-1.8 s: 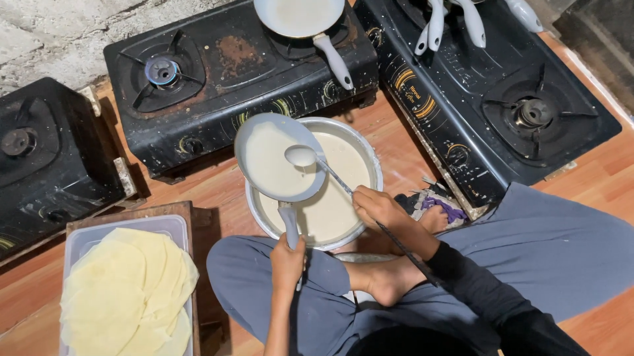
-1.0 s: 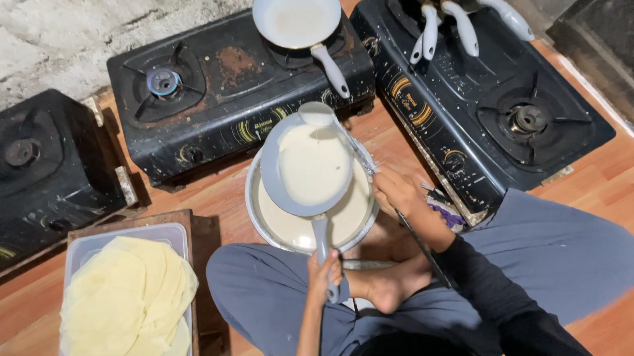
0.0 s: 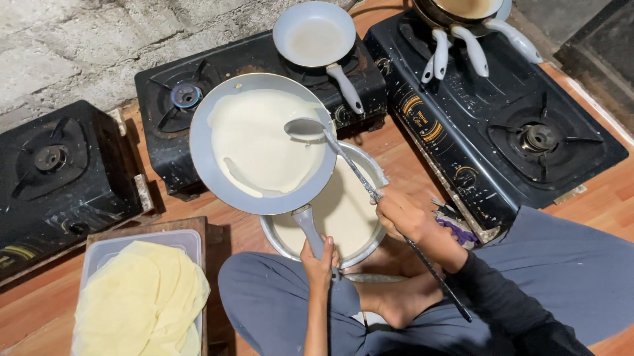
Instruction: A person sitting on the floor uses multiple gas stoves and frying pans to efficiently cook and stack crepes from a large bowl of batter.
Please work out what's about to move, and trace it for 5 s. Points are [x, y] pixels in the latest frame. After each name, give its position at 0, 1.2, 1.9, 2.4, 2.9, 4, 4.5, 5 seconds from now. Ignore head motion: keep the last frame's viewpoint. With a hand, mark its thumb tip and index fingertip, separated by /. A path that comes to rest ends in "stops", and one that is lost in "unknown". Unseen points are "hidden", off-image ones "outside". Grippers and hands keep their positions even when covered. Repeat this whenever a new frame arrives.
grey frying pan: [263, 144] [240, 168] [273, 182] [176, 72] [175, 73] [175, 83] stops
grey frying pan: [314, 36] [314, 36] [314, 36] [314, 36] [314, 36] [276, 97] [272, 163] [277, 185]
long-handled metal ladle: [363, 181] [380, 197] [403, 198] [377, 205] [367, 220] [369, 210] stops
left hand: [329, 237]/[328, 246] [262, 259]/[257, 263] [240, 257]/[244, 266] [212, 128]/[213, 128] [201, 127]/[200, 136] [301, 182]/[298, 192] [297, 242]/[297, 250] [299, 257]/[300, 260]
right hand: [382, 213]/[381, 216] [402, 219]/[400, 228] [423, 216]/[418, 225] [396, 226]/[392, 230] [424, 268]/[420, 266] [372, 212]/[371, 216] [370, 212]/[372, 224] [382, 205]/[379, 214]

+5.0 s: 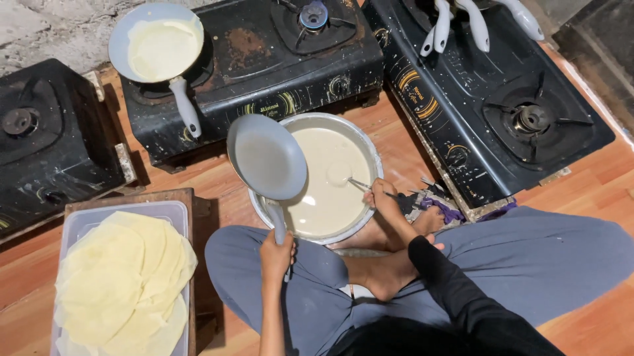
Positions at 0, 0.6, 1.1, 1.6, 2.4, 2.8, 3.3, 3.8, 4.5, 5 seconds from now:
grey frying pan: [267, 158] [316, 157] [304, 132] [288, 132] [306, 168] [316, 134] [281, 94] [239, 99] [262, 156] [294, 159]
long-handled metal ladle: [365, 188] [348, 150] [360, 150] [355, 180] [379, 175] [406, 162] [420, 188] [402, 202] [392, 204] [401, 194]
left hand: [289, 234]/[291, 237] [334, 245]/[332, 243] [333, 234]/[330, 236] [310, 228]/[307, 232] [312, 236]/[313, 240] [343, 233]/[341, 234] [325, 207]/[321, 213] [280, 209]/[278, 219] [249, 226]/[247, 230] [266, 228]/[262, 233]
right hand: [376, 184]/[372, 193] [355, 162]/[353, 167] [374, 164]/[369, 177] [363, 186]/[366, 202] [378, 197]/[380, 193] [417, 184]/[413, 194] [444, 204]/[441, 215] [418, 216]/[417, 224] [408, 213]/[403, 220] [413, 204]/[406, 211]

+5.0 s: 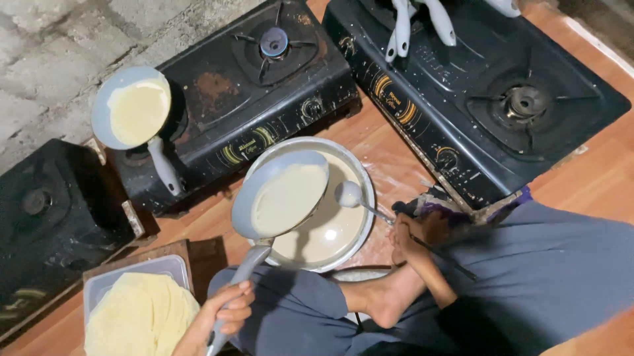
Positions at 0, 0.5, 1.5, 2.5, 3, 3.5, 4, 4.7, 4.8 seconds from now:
grey frying pan: [280, 195] outside [266, 41] stops
long-handled metal ladle: [388, 219] [371, 230] [361, 229] [318, 242] [278, 282] stops
thin pale yellow crepe: [131, 321] [131, 321] [131, 321] [131, 321] [131, 321] [131, 321] [137, 335] stops
left hand: [246, 284]/[243, 289] [306, 82]/[302, 87] [294, 113]/[302, 122] outside outside outside outside stops
right hand: [405, 225]/[399, 233] [386, 237]/[379, 244] [407, 241]/[420, 238] [331, 238]/[325, 239] [252, 308]/[252, 318] outside/[88, 346] [70, 353]/[63, 349] [83, 347]/[65, 353] [88, 344]/[72, 349]

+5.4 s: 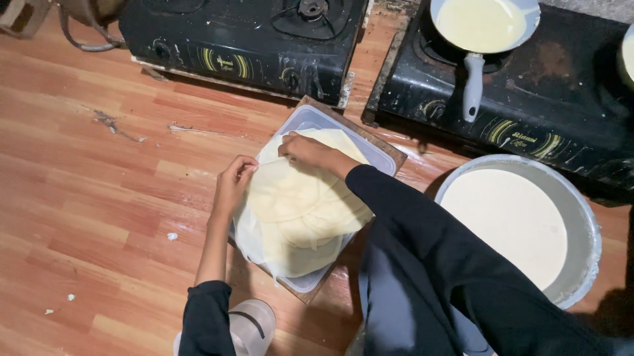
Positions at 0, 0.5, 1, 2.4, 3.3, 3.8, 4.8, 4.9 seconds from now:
thin pale yellow crepe: [290, 190] [291, 192] [283, 203] [299, 192] [289, 188] stops
left hand: [254, 169]/[257, 165] [250, 172]/[251, 168] [244, 203]/[246, 198] [293, 172]/[290, 169] [375, 219]/[381, 214] [447, 249]/[439, 248] [463, 271]/[458, 268] [465, 270]/[462, 268]
right hand: [291, 163]/[286, 158] [290, 163]/[290, 161] [292, 196]/[292, 194] [317, 190]/[314, 183] [493, 253]/[491, 249] [476, 307]/[473, 314] [507, 280]/[470, 278] [503, 278]/[472, 287]

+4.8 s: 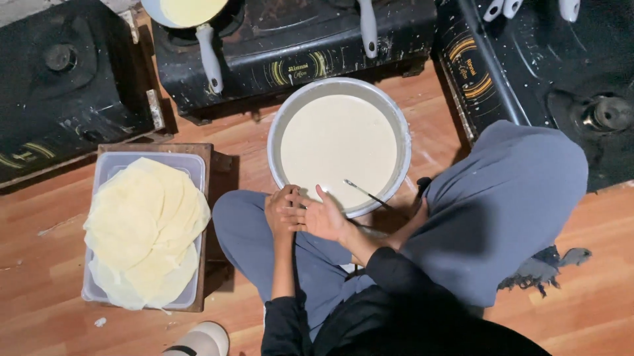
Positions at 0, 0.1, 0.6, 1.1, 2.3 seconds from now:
left hand: [297, 194]/[297, 194] [298, 192]/[299, 192] [322, 208]/[328, 204] [322, 220]/[324, 213] [323, 215]/[325, 212]
right hand: [320, 181]/[292, 199] [320, 181]/[301, 204] [332, 177]/[309, 205] [351, 187]/[309, 193] [342, 185]/[316, 186]

